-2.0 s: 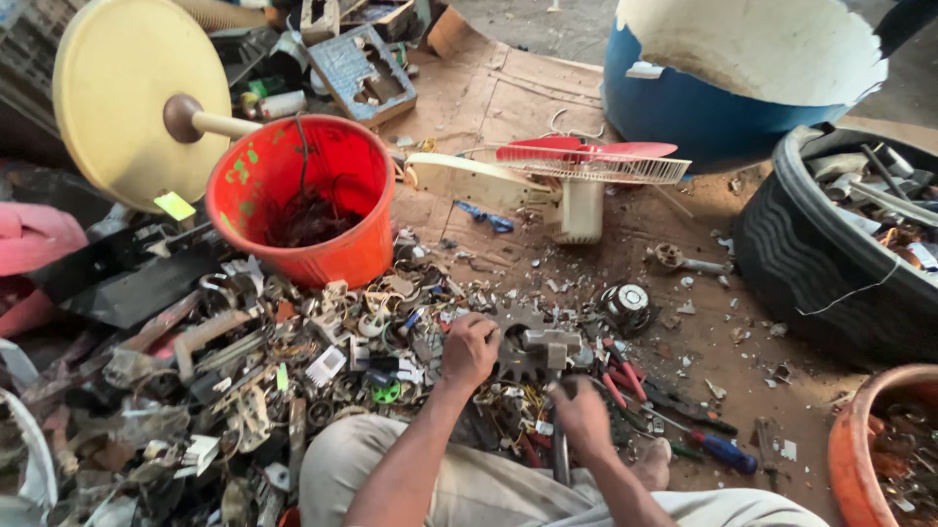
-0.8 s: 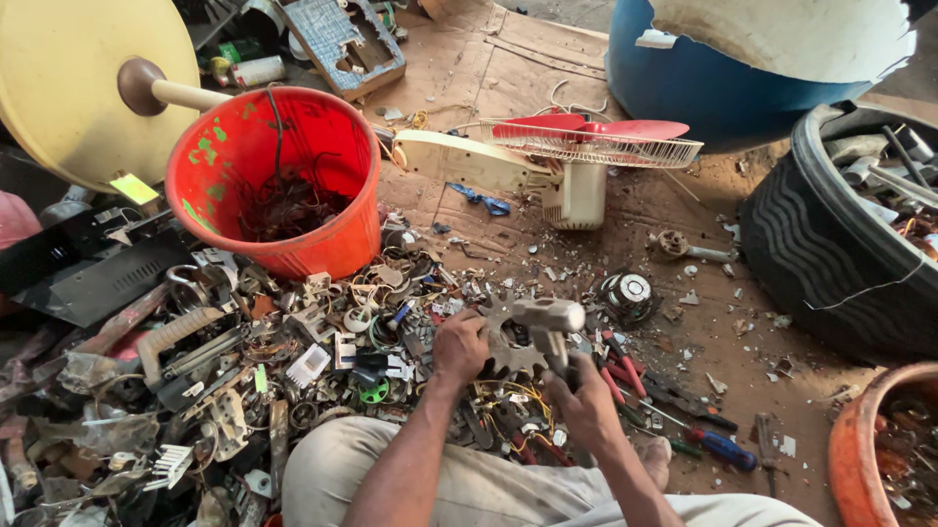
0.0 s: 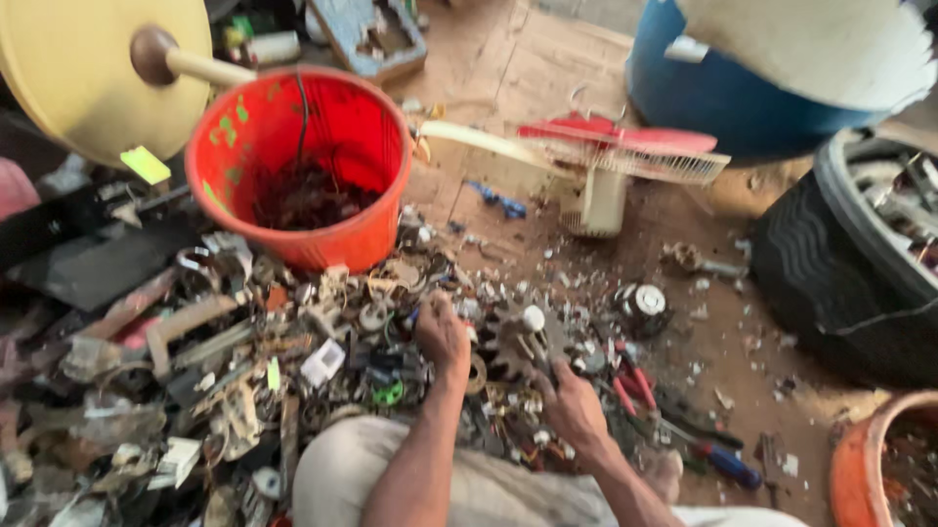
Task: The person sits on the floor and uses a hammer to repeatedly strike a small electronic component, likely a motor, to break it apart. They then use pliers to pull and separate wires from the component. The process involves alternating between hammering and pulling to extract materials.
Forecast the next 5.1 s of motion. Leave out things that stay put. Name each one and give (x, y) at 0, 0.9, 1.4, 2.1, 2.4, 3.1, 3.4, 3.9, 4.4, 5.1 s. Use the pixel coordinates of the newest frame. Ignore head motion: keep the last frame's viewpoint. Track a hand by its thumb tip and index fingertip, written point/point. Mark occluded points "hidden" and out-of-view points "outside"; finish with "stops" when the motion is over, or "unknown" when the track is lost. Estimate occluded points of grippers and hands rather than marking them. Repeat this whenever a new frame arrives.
metal hammer: (544, 360) (577, 366) (598, 370) (573, 366) (558, 374) (558, 386) (555, 385) (556, 391) (558, 407) (558, 407)
small dark metal component: hidden (457, 304) (450, 308) (491, 322) (495, 327) (505, 329) (480, 311) (509, 334) (549, 373) (547, 370)
left hand: (440, 294)/(447, 302) (456, 300)/(451, 294) (452, 304)/(451, 299) (494, 331)/(493, 325) (493, 340)/(499, 326) (505, 337)/(499, 329) (492, 312)/(492, 313) (505, 334)/(504, 328) (543, 362)/(549, 371) (545, 367)/(550, 368)
right hand: (535, 372)/(548, 365) (559, 375)/(574, 355) (584, 381)/(591, 360) (560, 372)/(557, 380) (548, 381)/(549, 372) (546, 386)/(545, 389) (541, 392)/(556, 394) (544, 397)/(563, 385) (558, 375)/(554, 368) (555, 374)/(549, 366)

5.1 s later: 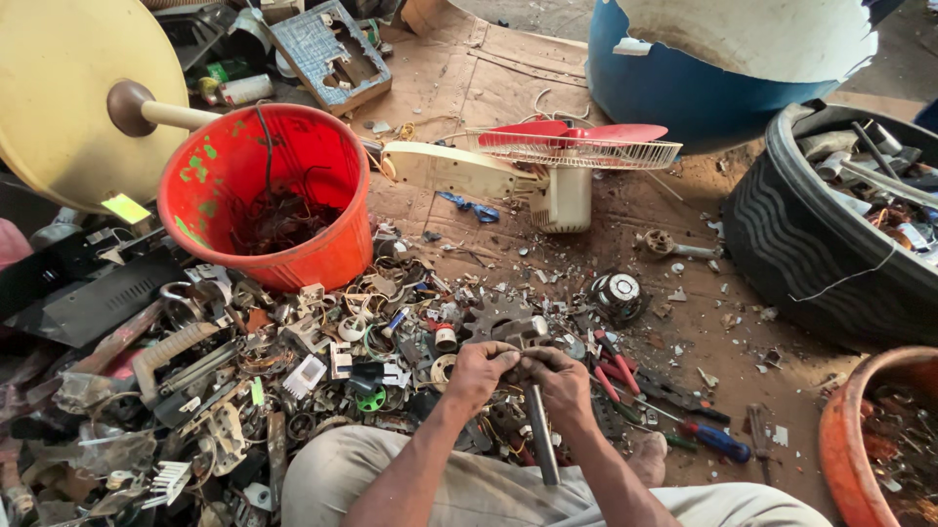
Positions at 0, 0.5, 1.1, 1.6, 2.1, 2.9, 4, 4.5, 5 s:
metal hammer: (533, 392) (529, 376) (519, 362) (525, 356) (519, 353) (529, 363) (533, 362) (517, 359) (518, 355)
small dark metal component: (520, 357) (484, 336) (479, 335) (473, 333) (450, 323) (446, 321) (478, 330) stops
left hand: (517, 353)/(523, 354) (482, 341)/(479, 339) (481, 340)/(479, 326) (481, 339)/(477, 331) (456, 323)/(452, 318) (452, 324)/(452, 319) (474, 342)/(474, 332) (469, 336)/(474, 328) (472, 333)/(473, 334)
right hand: (528, 360)/(523, 354) (519, 384)/(532, 377) (516, 382)/(528, 351) (518, 374)/(529, 346) (516, 372)/(523, 346) (521, 380)/(537, 347) (524, 373)/(536, 356) (514, 380)/(526, 352) (514, 373)/(526, 347)

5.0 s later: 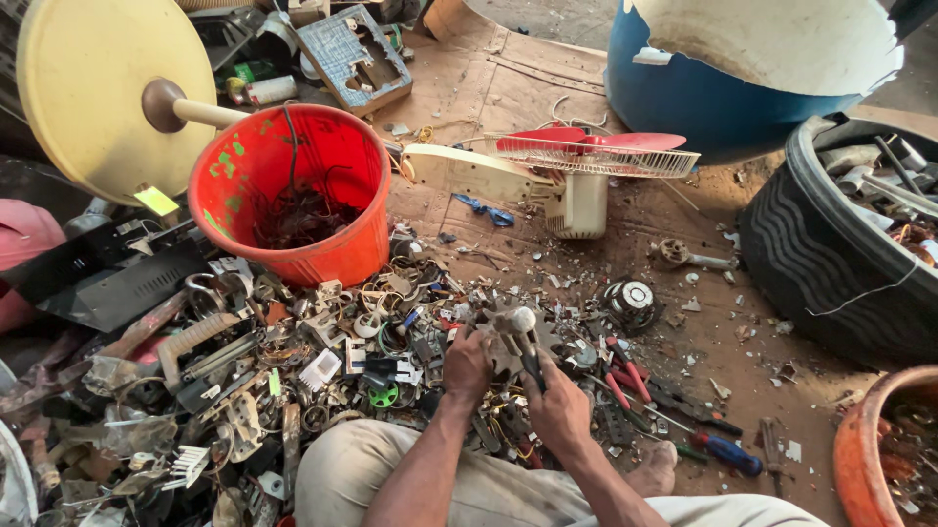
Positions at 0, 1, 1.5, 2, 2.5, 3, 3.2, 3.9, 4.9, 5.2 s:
metal hammer: (531, 359) (520, 364) (521, 363) (542, 393) (553, 420) stops
small dark metal component: (488, 332) (455, 333) (453, 333) (487, 337) (542, 421) (568, 499) (583, 514) (642, 488) hidden hidden
left hand: (485, 335)/(486, 337) (459, 327)/(457, 326) (459, 328)/(457, 325) (482, 345)/(485, 341) (536, 425)/(539, 422) (561, 474)/(568, 473) (574, 486)/(584, 490) (645, 480)/(648, 471) (497, 383)/(488, 376) (512, 395)/(501, 389)
right hand: (526, 376)/(539, 351) (519, 383)/(529, 354) (519, 382)/(531, 356) (533, 393)/(542, 396) (547, 413)/(539, 419) (581, 485)/(572, 483) (600, 495)/(592, 491) (650, 452)/(630, 451) outside (583, 422)/(582, 399)

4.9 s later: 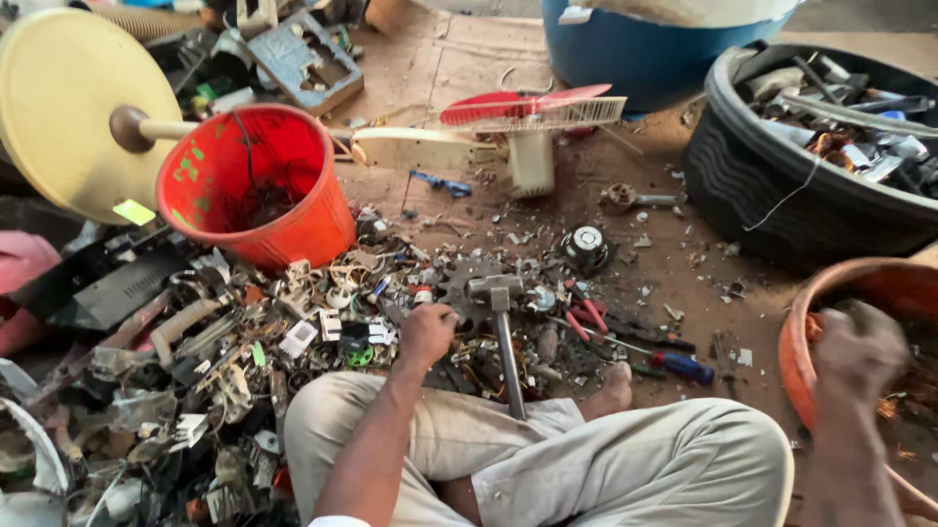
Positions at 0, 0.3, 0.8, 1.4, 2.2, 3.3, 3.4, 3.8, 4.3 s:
small motor part with yellow wires: hidden (470, 362) (469, 331) (467, 309) (487, 311) (473, 321) (478, 322) (491, 323) (498, 325)
left hand: (456, 319)/(449, 315) (470, 326)/(461, 324) (465, 311)/(467, 321) (426, 282)/(440, 283) (474, 308)/(479, 306) (459, 302)/(475, 305) (470, 301)/(481, 314) (496, 331)/(494, 316) (502, 320)/(497, 310)
right hand: (833, 314)/(844, 304) (522, 330)/(524, 315) (471, 353)/(474, 326) (475, 342)/(473, 337) (503, 330)/(502, 321) (520, 341)/(518, 338) (521, 343)/(521, 341) (510, 351)/(512, 337) (516, 346)/(510, 331)

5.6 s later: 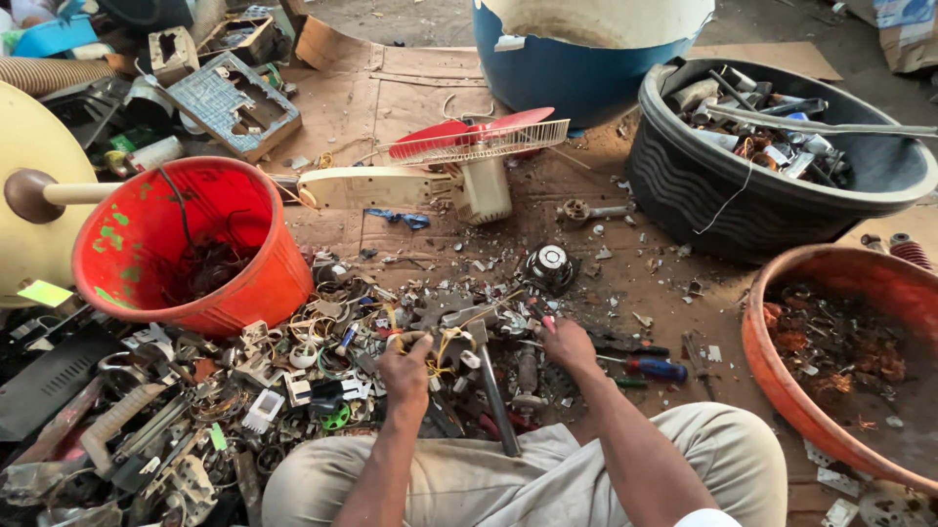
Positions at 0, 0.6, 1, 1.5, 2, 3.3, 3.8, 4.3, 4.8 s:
small motor part with yellow wires: (435, 348) (443, 349) (449, 357) (446, 358) (458, 358) (468, 353) (469, 354) (487, 366) (432, 349)
red-handled pliers: (545, 318) (589, 339) (513, 380) (466, 385) (492, 378) (496, 392) (499, 393) (512, 377) (509, 386)
left hand: (427, 337)/(427, 334) (441, 343)/(444, 342) (446, 346)/(452, 341) (445, 354)/(446, 346) (454, 350)/(457, 344) (468, 352)/(459, 343) (469, 353)/(460, 350) (489, 382)/(488, 358) (427, 346)/(419, 334)
right hand: (539, 329)/(553, 332) (604, 378)/(591, 350) (543, 453)/(514, 409) (495, 394)/(501, 380) (496, 419)/(496, 387) (515, 436)/(494, 405) (494, 412)/(496, 433) (511, 393)/(519, 404) (523, 414)/(528, 403)

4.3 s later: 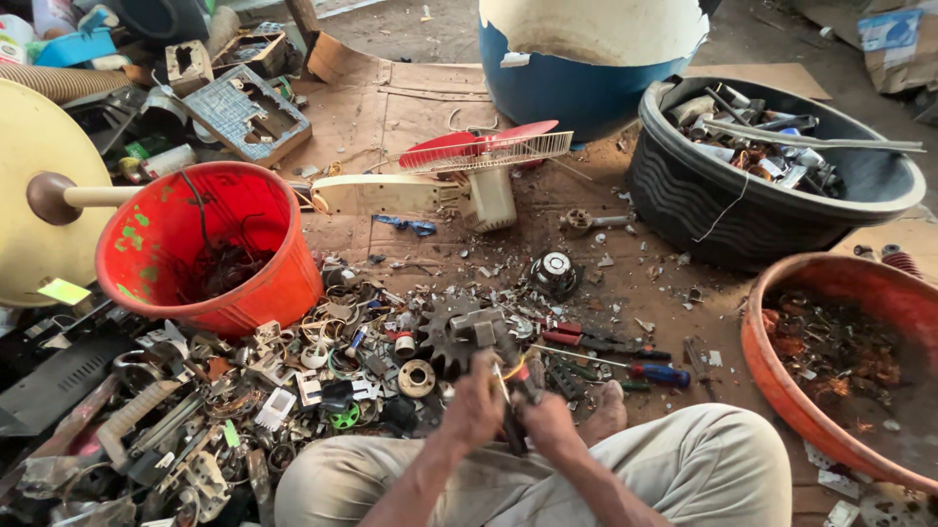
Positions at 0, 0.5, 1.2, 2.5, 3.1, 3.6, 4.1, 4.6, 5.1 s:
metal hammer: (494, 363) (494, 363) (494, 363) (494, 363) (499, 377) (503, 354) (498, 357) (511, 372) (525, 404)
small motor part with yellow wires: (494, 367) (440, 352) (426, 346) (454, 359) (442, 363) (446, 361) (446, 361) (449, 358) (485, 373)
red-handled pliers: (519, 378) (516, 386) (557, 360) (515, 406) (552, 363) stops
left hand: (496, 382)/(495, 359) (435, 348)/(427, 336) (439, 345)/(401, 330) (449, 359)/(448, 346) (440, 355)/(430, 356) (443, 366)/(432, 369) (438, 367)/(434, 375) (440, 354)/(435, 354) (477, 373)/(473, 375)
right hand: (517, 394)/(525, 406) (529, 414)/(534, 403) (548, 387)/(549, 396) (512, 439)/(505, 428) (502, 399)/(517, 380) (503, 391)/(513, 365) (503, 393)/(512, 361) (509, 396)/(514, 394) (518, 390)/(518, 366)

